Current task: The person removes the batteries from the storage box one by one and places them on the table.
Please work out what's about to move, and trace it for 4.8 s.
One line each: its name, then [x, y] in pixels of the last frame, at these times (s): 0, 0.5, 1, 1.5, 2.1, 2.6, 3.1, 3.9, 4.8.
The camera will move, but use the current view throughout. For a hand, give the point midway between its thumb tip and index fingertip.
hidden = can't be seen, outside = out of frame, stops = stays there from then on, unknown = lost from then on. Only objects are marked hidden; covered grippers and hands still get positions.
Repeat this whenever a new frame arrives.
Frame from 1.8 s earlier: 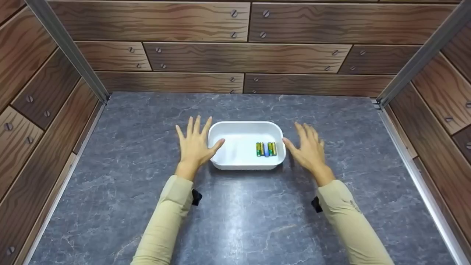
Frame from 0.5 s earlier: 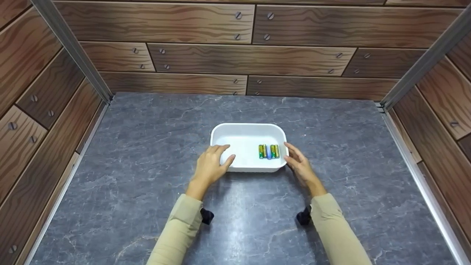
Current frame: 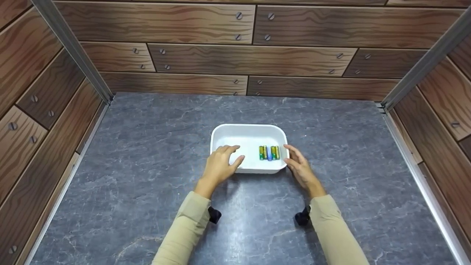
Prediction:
green and gold battery: [261, 152] [261, 152] [261, 152] [261, 152] [262, 154] [260, 155] [258, 155] [261, 153] [268, 168]
left hand: [249, 154] [259, 157] [263, 158] [265, 157] [268, 157] [267, 160] [265, 160] [268, 157] [274, 172]

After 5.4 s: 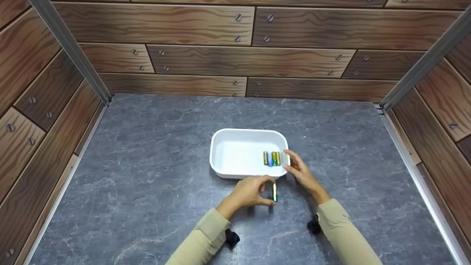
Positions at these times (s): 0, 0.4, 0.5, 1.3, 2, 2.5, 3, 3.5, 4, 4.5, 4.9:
left hand: [280, 195] [282, 201] [282, 201] [281, 199] [280, 200] [282, 199] [284, 185] [279, 171] [276, 164] [273, 162] [271, 160]

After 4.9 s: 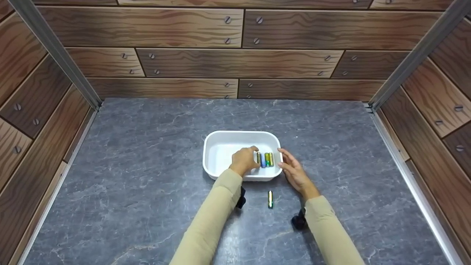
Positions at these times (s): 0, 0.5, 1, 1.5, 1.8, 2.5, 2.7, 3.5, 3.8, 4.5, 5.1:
black and gold battery: [259, 158] [258, 158] [258, 156] [259, 155] [259, 156] [262, 165] [263, 167] [265, 180] [265, 186] [263, 195] [260, 198]
left hand: [265, 161] [265, 163] [265, 163] [266, 161] [267, 160] [270, 168] [270, 171] [273, 184] [273, 190] [271, 199] [268, 201]

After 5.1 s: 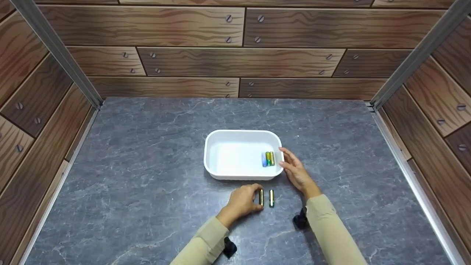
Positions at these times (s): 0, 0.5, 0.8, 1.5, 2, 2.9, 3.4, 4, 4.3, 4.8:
left hand: [269, 200] [269, 200] [269, 199] [270, 186] [272, 176] [270, 166] stops

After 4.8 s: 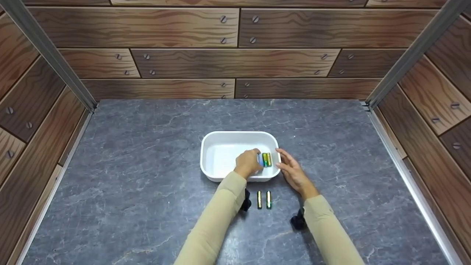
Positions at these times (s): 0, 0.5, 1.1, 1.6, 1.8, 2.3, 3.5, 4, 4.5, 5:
blue battery: [261, 160] [260, 158] [260, 155] [260, 157] [259, 160] [258, 168] [252, 192] [249, 198] stops
left hand: [266, 164] [266, 162] [267, 159] [267, 161] [266, 164] [265, 172] [259, 195] [257, 200] stops

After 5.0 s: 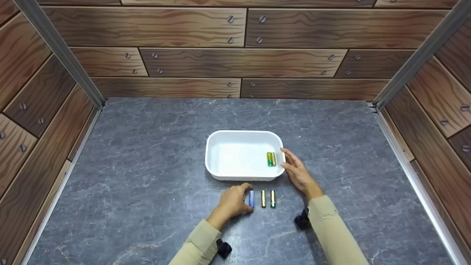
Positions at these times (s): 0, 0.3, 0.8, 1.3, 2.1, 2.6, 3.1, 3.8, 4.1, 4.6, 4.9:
left hand: [259, 201] [261, 198] [264, 189] [266, 178] [272, 170] [273, 166] [274, 164] stops

